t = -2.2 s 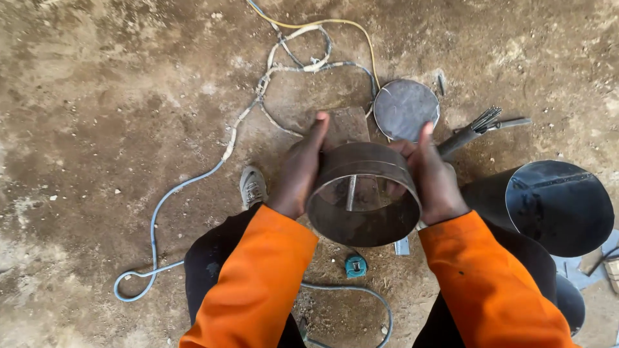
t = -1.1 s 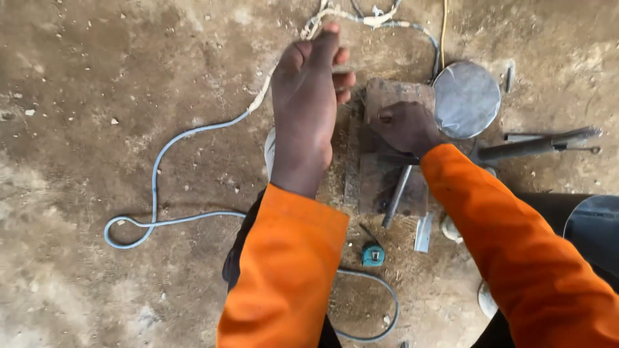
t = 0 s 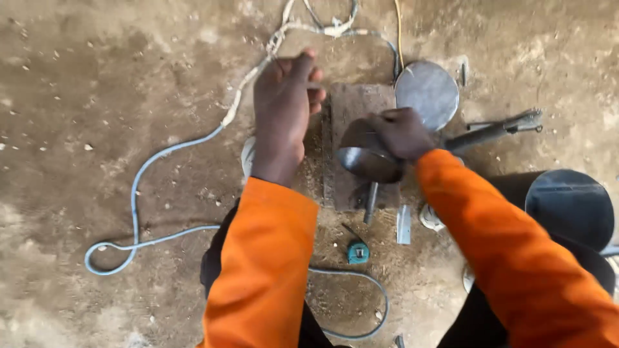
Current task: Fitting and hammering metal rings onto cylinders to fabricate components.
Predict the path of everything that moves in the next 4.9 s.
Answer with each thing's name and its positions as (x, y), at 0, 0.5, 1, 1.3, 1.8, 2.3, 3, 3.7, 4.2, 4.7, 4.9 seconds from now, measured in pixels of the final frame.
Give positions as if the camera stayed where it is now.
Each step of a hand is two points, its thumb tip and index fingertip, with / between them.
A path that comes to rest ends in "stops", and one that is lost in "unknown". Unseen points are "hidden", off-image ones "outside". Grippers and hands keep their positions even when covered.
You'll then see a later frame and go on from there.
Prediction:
dark metal ring: (372, 151) (478, 137) (465, 143) (453, 168) (377, 135) (363, 153) (455, 145) (465, 122) (469, 119) (404, 136) (377, 158)
left hand: (318, 50)/(321, 63) (392, 73)/(395, 102) (438, 79)/(434, 108) (443, 95)/(435, 119) (332, 50)/(331, 64) (307, 56)/(310, 69) (431, 78)/(414, 105) (432, 69)/(420, 65) (450, 79)/(442, 78) (363, 48)/(347, 48) (327, 45)/(331, 54)
right hand: (374, 114)/(381, 130) (535, 96)/(533, 135) (515, 99)/(490, 120) (484, 104)/(486, 146) (351, 116)/(369, 125) (342, 137)/(359, 142) (489, 89)/(503, 124) (518, 77)/(493, 94) (516, 70)/(490, 96) (399, 101)/(431, 126) (364, 138)/(376, 149)

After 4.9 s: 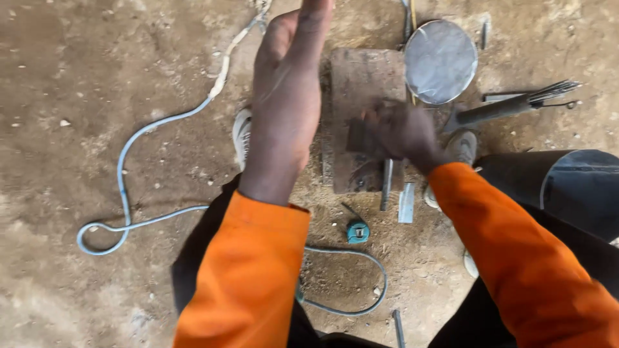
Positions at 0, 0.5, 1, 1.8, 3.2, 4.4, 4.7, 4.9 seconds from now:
dark metal ring: (377, 137) (364, 137) (406, 138) (462, 122) (458, 109) (435, 149) (438, 152) (454, 121)
left hand: outside/(323, 12) (309, 1)/(331, 19) (416, 34)/(379, 41) (459, 42)/(432, 71) (426, 132)/(395, 94) (450, 147)/(399, 87) (474, 118)/(442, 89) (470, 87)/(425, 67)
right hand: (362, 114)/(376, 127) (348, 116)/(369, 131) (422, 91)/(421, 113) (509, 79)/(490, 109) (548, 50)/(519, 97) (454, 78)/(451, 114) (521, 70)/(477, 99) (551, 60)/(492, 76)

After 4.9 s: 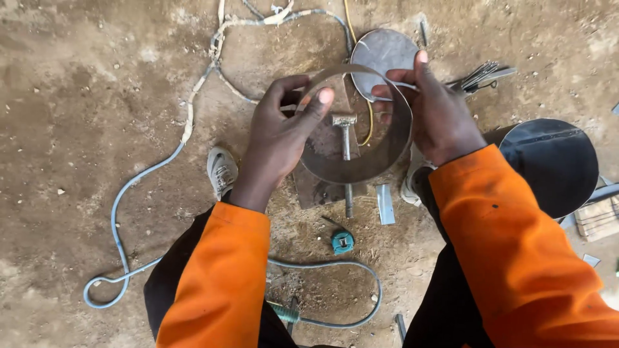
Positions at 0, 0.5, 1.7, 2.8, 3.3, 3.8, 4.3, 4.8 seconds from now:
dark metal ring: (353, 124) (374, 97) (320, 140) (347, 99) (340, 157) (310, 147) (300, 164) (383, 132)
left hand: (330, 97)/(313, 83) (348, 115)/(326, 98) (165, 70)/(218, 75) (273, 62)/(286, 113) (314, 97)/(323, 121) (239, 92)/(245, 99) (226, 95)/(231, 103) (288, 88)/(292, 104)
right hand: (420, 54)/(387, 76) (422, 48)/(417, 89) (309, 105)/(330, 122) (396, 69)/(373, 85) (350, 83)/(347, 120) (293, 116)/(325, 136) (294, 126)/(306, 136) (439, 74)/(428, 131)

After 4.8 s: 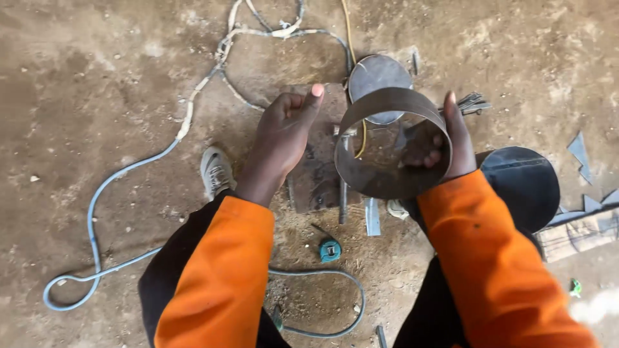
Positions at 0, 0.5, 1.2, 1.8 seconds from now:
dark metal ring: (393, 143) (376, 114) (372, 151) (318, 165)
left hand: (316, 92)/(312, 109) (314, 83)/(338, 99) (340, 102)/(337, 129) (303, 90)/(291, 94)
right hand: (446, 96)/(434, 144) (432, 99)/(414, 139) (399, 92)/(398, 117) (301, 150)/(310, 151)

